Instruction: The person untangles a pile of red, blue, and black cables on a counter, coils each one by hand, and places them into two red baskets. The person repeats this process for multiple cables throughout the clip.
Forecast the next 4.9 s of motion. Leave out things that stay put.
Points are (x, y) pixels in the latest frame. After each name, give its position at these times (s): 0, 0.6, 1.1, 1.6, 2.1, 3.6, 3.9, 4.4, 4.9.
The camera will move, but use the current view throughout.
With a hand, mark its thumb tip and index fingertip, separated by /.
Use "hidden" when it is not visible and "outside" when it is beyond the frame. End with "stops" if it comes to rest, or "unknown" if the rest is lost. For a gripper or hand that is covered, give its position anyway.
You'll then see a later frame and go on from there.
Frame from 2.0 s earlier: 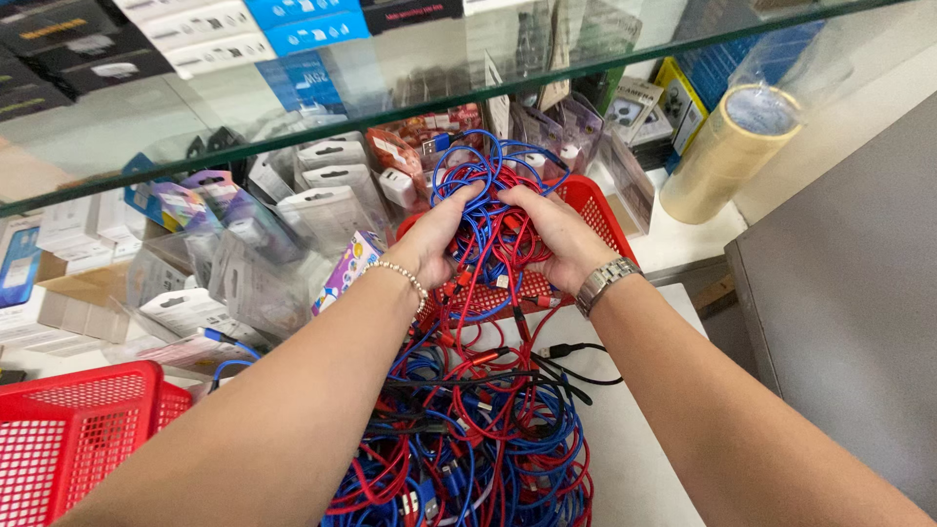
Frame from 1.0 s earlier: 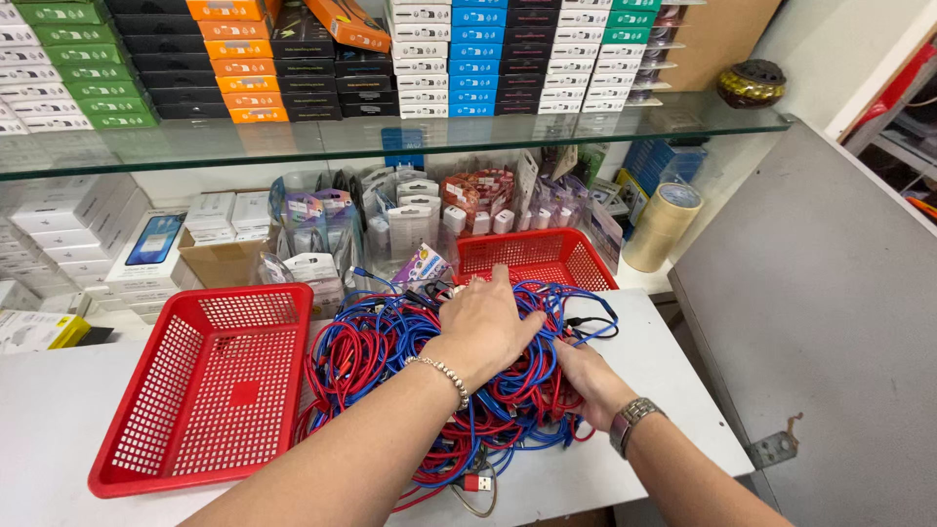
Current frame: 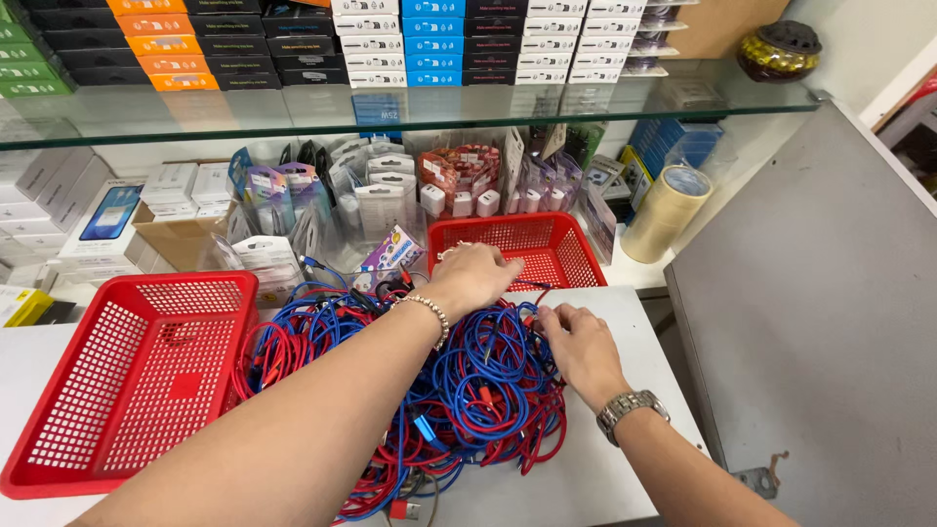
blue charging cable: (530, 284) (501, 272) (512, 273) (504, 269) (498, 249) (621, 388) stops
left hand: (522, 262)/(500, 267) (488, 273)/(471, 273) (505, 280)/(510, 279) (494, 266)/(510, 257) (475, 282)/(478, 284) (549, 315)/(540, 316) (544, 311)/(534, 312) (553, 267)/(549, 245) (572, 282)/(559, 281)
right hand: (542, 308)/(548, 326) (524, 267)/(529, 274) (516, 269)/(515, 241) (504, 276)/(512, 274) (495, 230)/(500, 219) (564, 287)/(552, 267) (551, 253)/(550, 258) (581, 266)/(570, 272) (620, 281)/(621, 284)

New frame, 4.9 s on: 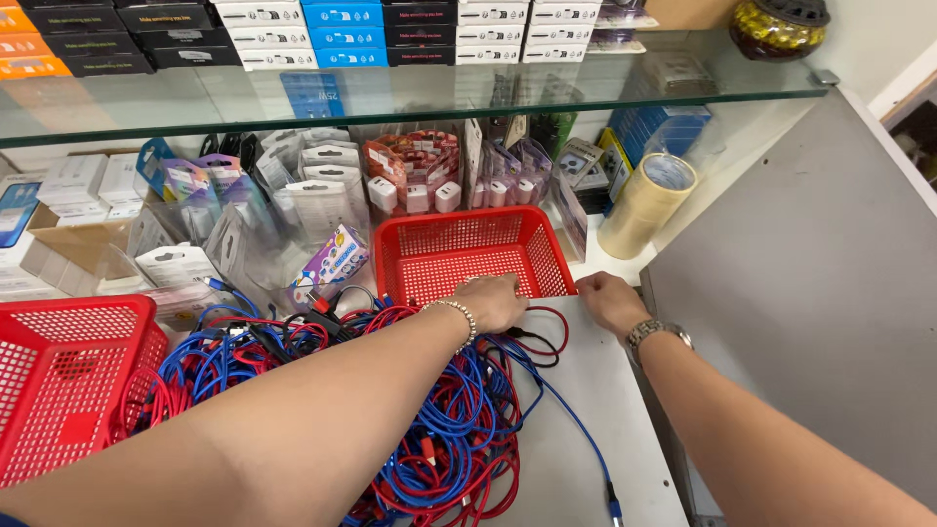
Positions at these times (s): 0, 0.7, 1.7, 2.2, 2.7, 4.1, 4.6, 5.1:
large red plastic basket: (468, 259) (476, 261) (533, 229) (445, 196) (224, 133) outside outside outside
left hand: (522, 300)/(510, 295) (494, 297)/(474, 311) (422, 241)/(410, 252) (260, 260)/(275, 244) (102, 322)/(149, 305) outside outside outside
right hand: (582, 289)/(583, 291) (572, 277)/(575, 267) (624, 276)/(636, 260) (602, 252)/(635, 227) (295, 278)/(305, 254) outside outside outside

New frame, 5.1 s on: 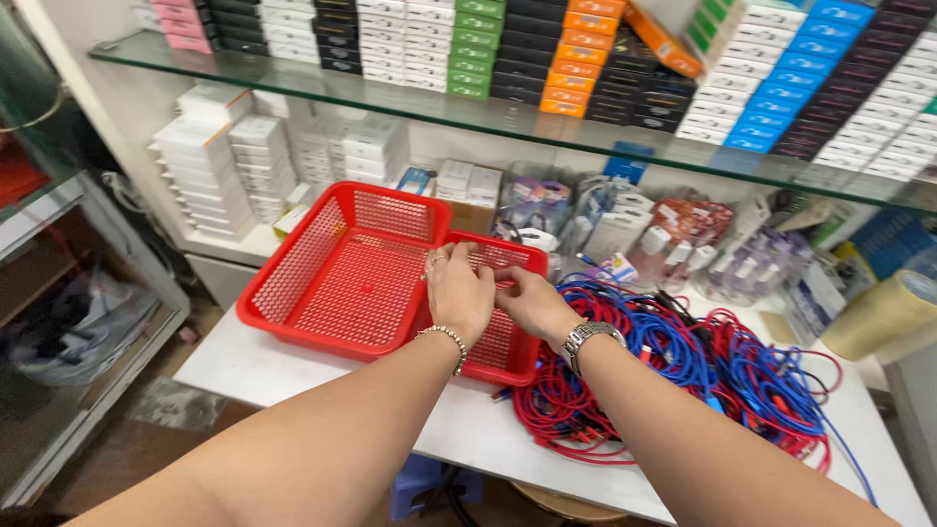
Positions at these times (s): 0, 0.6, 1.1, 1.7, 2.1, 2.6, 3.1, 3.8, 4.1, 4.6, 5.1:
blue multi-head charging cable: hidden hidden (807, 331) outside (806, 267) (885, 236) (744, 275) (734, 272) (749, 256) (706, 249) (706, 222)
left hand: (482, 265)/(468, 247) (743, 291)/(735, 289) (799, 316)/(779, 342) (804, 331)/(766, 304) (820, 256)/(822, 276) (775, 234)/(746, 276) (769, 245)/(759, 272) (733, 246)/(708, 263) (708, 197)/(703, 220) (691, 187)/(702, 211) (591, 164)/(609, 172)
right hand: (487, 297)/(495, 280) (805, 336)/(800, 340) (811, 337)/(817, 343) outside (898, 296)/(858, 284) outside (798, 263)/(784, 230) (759, 253)/(749, 258) (802, 277)/(780, 285) (769, 298)/(760, 276) (826, 256)/(805, 268)

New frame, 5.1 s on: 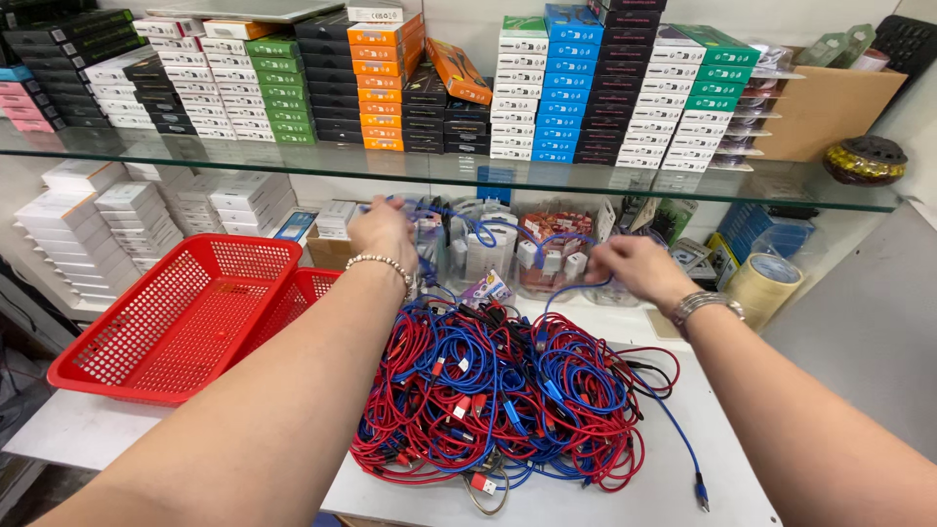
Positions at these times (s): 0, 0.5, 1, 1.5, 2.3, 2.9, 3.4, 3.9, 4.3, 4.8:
blue multi-head charging cable: (490, 234) (565, 265) (568, 257) (580, 279) (570, 292) (543, 255) (474, 224) (518, 252) (544, 254) (546, 251)
left hand: (377, 195)/(401, 201) (552, 232)/(548, 264) (529, 210)/(535, 225) (586, 256)/(578, 280) (573, 250)/(581, 283) (528, 230)/(537, 258) (466, 197)/(483, 212) (510, 237)/(522, 256) (541, 193)/(587, 214) (547, 219)/(585, 234)
right hand: (595, 251)/(591, 265) (594, 233)/(575, 251) (672, 337)/(672, 350) (603, 273)/(591, 263) (604, 295)/(607, 264) (565, 285)/(563, 263) (581, 239)/(582, 252) (559, 248)/(541, 270) (600, 239)/(584, 254) (595, 215)/(586, 226)

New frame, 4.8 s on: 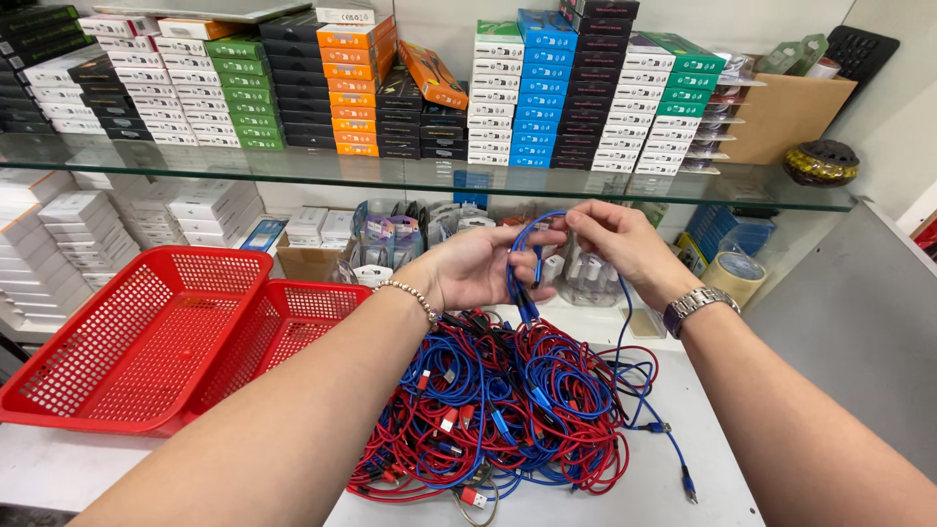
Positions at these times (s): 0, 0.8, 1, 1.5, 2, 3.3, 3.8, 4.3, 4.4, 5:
blue multi-head charging cable: (527, 256) (537, 244) (563, 296) (518, 224) (586, 273) (565, 277) (538, 249) (569, 284) (578, 287) (605, 295)
left hand: (528, 225)/(565, 238) (563, 243)/(571, 226) (580, 277)/(586, 323) (497, 172)/(514, 166) (606, 238)/(645, 287) (594, 240)/(600, 276) (560, 216)/(576, 236) (584, 227)/(590, 285) (596, 233)/(598, 275) (598, 282)/(593, 280)
right hand: (574, 219)/(566, 231) (552, 313)/(541, 335) (615, 265)/(604, 273) (574, 325)/(552, 335) (659, 246)/(647, 253) (661, 251)/(653, 258) (561, 299)/(551, 303) (590, 274)/(586, 255) (596, 275)/(584, 265) (609, 283)/(596, 278)

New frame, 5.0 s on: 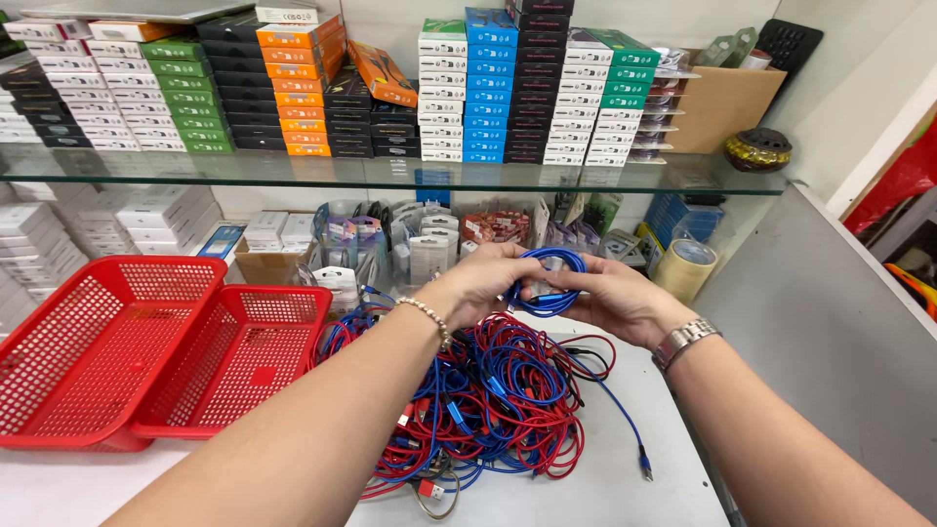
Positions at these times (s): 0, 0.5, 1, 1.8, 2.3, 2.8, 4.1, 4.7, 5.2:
blue multi-head charging cable: (546, 281) (434, 280) (250, 263) (134, 317) (128, 324) stops
black charging cable: hidden hidden hidden hidden hidden hidden (460, 269) (508, 250) (503, 351)
left hand: (542, 270)/(539, 269) (433, 273)/(414, 259) (226, 267)/(231, 264) (125, 330)/(139, 335) (186, 264)/(190, 267) (352, 261)/(359, 267) (437, 261)/(444, 272) (500, 346)/(510, 354) (492, 344)/(496, 368)
right hand: (548, 269)/(538, 265) (457, 269)/(448, 278) (271, 254)/(266, 261) (156, 327)/(160, 313) (182, 270)/(191, 268) (367, 276)/(368, 272) (485, 246)/(494, 254) (527, 184)/(517, 202) (511, 340)/(510, 348)

